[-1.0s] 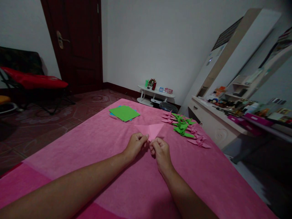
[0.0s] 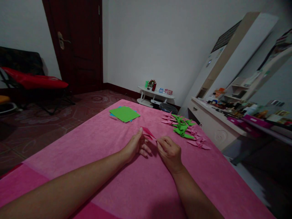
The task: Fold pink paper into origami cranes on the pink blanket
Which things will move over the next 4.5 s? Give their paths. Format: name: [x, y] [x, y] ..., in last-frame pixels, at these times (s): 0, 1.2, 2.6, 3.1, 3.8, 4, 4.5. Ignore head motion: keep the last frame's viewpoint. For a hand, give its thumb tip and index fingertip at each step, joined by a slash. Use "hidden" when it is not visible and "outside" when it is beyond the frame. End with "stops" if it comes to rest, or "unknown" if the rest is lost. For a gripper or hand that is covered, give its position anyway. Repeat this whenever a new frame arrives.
folded pink paper sheet: [149, 135] [156, 148] [154, 138] [154, 142] [153, 143] stops
left hand: [142, 129]/[150, 140] [153, 140]/[155, 148] [153, 144]/[154, 139] [154, 147]/[154, 141] [155, 148]/[153, 143] [155, 145]/[153, 143] [153, 142]/[152, 145]
right hand: [160, 143]/[155, 143] [158, 140]/[158, 144] [155, 142]/[154, 138] stops

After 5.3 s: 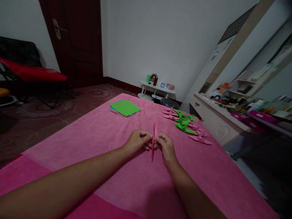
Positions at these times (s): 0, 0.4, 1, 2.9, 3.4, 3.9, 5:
folded pink paper sheet: [154, 141] [152, 141] [152, 143] [158, 146] [157, 138] [152, 133] [150, 128]
left hand: [155, 135]/[155, 142] [153, 138]/[151, 142] [150, 138]/[148, 139] [155, 155]/[160, 131] [154, 147]/[152, 145] [151, 133]/[147, 133] [153, 136]/[152, 138]

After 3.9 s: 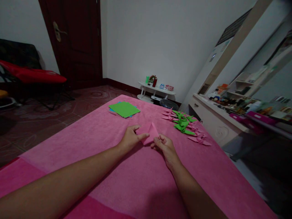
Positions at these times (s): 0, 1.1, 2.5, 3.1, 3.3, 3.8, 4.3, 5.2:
folded pink paper sheet: [151, 134] [149, 130] [147, 144] [146, 152] [145, 146] [147, 152] [148, 145] [148, 150]
left hand: [150, 135]/[146, 134] [152, 137]/[150, 140] [151, 138]/[148, 136] [151, 141]/[149, 138] [149, 135]/[148, 136] [150, 141]/[150, 141] [148, 136]/[147, 131] [152, 140]/[153, 137]
right hand: [153, 138]/[152, 139] [153, 138]/[152, 147] [153, 139]/[152, 145] [152, 141]/[153, 149] [152, 140]/[151, 144] [152, 142]/[151, 148] [155, 139]/[153, 143] [153, 139]/[154, 140]

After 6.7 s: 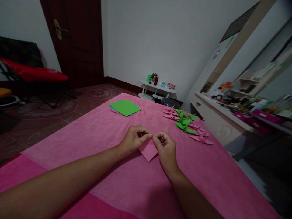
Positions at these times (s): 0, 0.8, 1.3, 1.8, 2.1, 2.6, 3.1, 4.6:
folded pink paper sheet: [149, 149] [153, 137] [157, 129] [154, 131] [154, 132] [150, 136] [149, 141] [149, 141]
left hand: [153, 135]/[152, 138] [150, 127]/[151, 127] [155, 138]/[150, 142] [152, 135]/[146, 139] [147, 127]/[145, 139] [144, 132]/[140, 140] [142, 137]/[140, 138] [149, 151]/[145, 144]
right hand: [155, 137]/[155, 138] [159, 135]/[159, 139] [157, 135]/[160, 137] [157, 137]/[158, 138] [156, 138]/[157, 138] [158, 137]/[157, 145] [158, 144]/[161, 147] [155, 135]/[152, 132]

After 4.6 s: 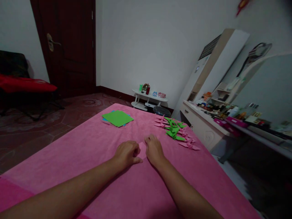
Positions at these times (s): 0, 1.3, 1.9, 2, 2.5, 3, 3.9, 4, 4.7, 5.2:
folded pink paper sheet: [143, 150] [143, 150] [143, 150] [143, 150] [143, 150] [141, 150] [143, 151] [145, 149] [144, 131] [146, 131]
left hand: [142, 160]/[137, 153] [140, 152]/[135, 147] [139, 161]/[135, 147] [139, 161]/[135, 147] [138, 159]/[135, 147] [131, 141]/[130, 142] [137, 152]/[134, 146] [138, 149]/[134, 146] [144, 143]/[140, 148] [140, 142]/[140, 148]
right hand: [147, 144]/[144, 141] [139, 181]/[147, 156] [130, 192]/[139, 160] [134, 189]/[143, 159] [130, 173]/[140, 151] [130, 174]/[140, 152] [151, 135]/[152, 142] [153, 134]/[150, 138] [146, 137]/[145, 141] [142, 141]/[142, 143]

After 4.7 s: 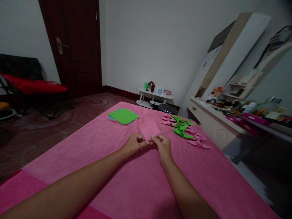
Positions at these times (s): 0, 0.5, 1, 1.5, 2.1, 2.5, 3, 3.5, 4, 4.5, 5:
folded pink paper sheet: [150, 130] [152, 130] [152, 131] [151, 139] [148, 131] [146, 129] [146, 131] [150, 130] [146, 130] [141, 139] [147, 133]
left hand: [150, 142]/[146, 146] [147, 140]/[146, 147] [145, 142]/[144, 148] [143, 139]/[144, 144] [149, 140]/[148, 144] [147, 139]/[145, 143] [143, 140]/[141, 144] [135, 131]/[134, 135] [146, 138]/[144, 139] [138, 134]/[139, 132] [140, 135]/[141, 132]
right hand: [153, 135]/[152, 140] [148, 140]/[148, 142] [151, 141]/[150, 145] [161, 135]/[161, 138] [151, 136]/[150, 142] [148, 139]/[148, 144] [148, 142]/[148, 146] [153, 141]/[152, 145] [147, 141]/[146, 143] [146, 143]/[148, 133] [155, 137]/[154, 135]

